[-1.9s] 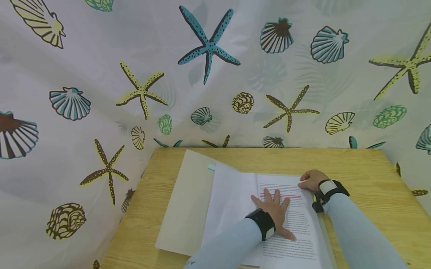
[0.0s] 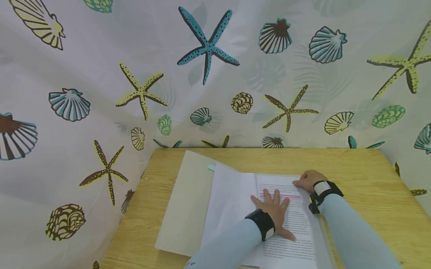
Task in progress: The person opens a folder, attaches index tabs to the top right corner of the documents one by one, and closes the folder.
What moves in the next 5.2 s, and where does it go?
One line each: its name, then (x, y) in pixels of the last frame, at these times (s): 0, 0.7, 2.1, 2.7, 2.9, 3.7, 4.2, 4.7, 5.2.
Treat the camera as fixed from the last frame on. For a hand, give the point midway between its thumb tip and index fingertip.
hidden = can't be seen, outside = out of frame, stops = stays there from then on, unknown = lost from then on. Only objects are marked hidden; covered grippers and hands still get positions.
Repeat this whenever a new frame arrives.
right hand: (296, 182) (296, 182) (309, 207) (310, 207) (310, 207) (314, 208) stops

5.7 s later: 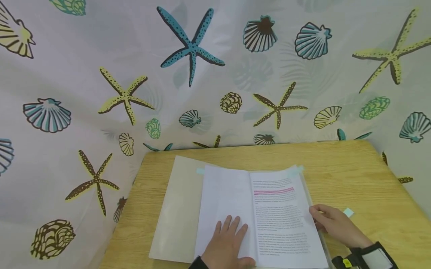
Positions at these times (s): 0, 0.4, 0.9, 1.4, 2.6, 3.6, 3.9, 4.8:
printed page with pink highlight: (283, 217) (281, 216) (276, 217) (263, 213) (228, 215) (227, 215) (227, 216) (225, 212)
left hand: (251, 237) (253, 227) (255, 227) (248, 218) (216, 222) (216, 227) (217, 225) (260, 220)
right hand: (304, 205) (301, 198) (286, 203) (267, 202) (245, 213) (244, 215) (244, 214) (277, 205)

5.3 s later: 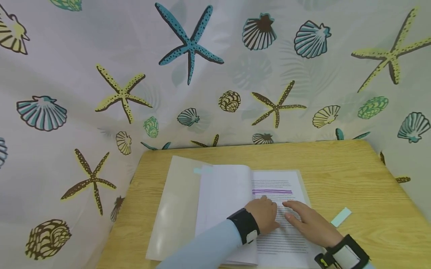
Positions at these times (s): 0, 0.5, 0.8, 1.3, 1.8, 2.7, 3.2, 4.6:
pad of light blue index tabs: (341, 217) (338, 219) (336, 220) (337, 220) (339, 219) (304, 214) (278, 216) (273, 208)
left hand: (275, 213) (269, 215) (268, 215) (266, 213) (274, 218) (282, 216) (277, 212) (273, 206)
right hand: (281, 204) (305, 200) (327, 208) (329, 211) (336, 213) (303, 211) (280, 209) (280, 199)

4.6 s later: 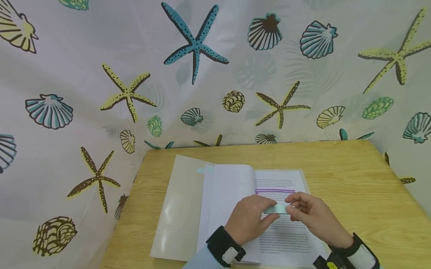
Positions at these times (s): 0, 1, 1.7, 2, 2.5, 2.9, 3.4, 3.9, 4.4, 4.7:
pad of light blue index tabs: (277, 209) (281, 206) (280, 210) (279, 212) (280, 210) (283, 211) (285, 211) (284, 208) (309, 204) (327, 205)
left hand: (276, 207) (276, 203) (276, 206) (278, 209) (269, 206) (269, 207) (270, 207) (268, 202) (263, 206) (261, 212)
right hand: (283, 200) (288, 196) (282, 202) (281, 204) (278, 203) (275, 206) (277, 206) (280, 206) (305, 200) (324, 202)

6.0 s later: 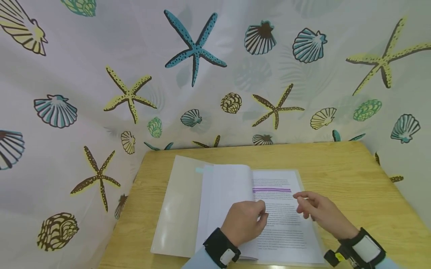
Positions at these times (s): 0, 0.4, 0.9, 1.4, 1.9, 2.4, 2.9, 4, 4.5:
light blue index tab: (267, 211) (273, 212) (274, 214) (280, 209) (293, 192) (285, 198) (285, 195) (287, 177) (288, 176)
left hand: (263, 210) (265, 212) (270, 212) (272, 206) (271, 209) (269, 214) stops
right hand: (293, 195) (272, 205) (277, 207) (277, 202) (291, 188) (285, 195) (286, 192) (285, 174) (285, 174)

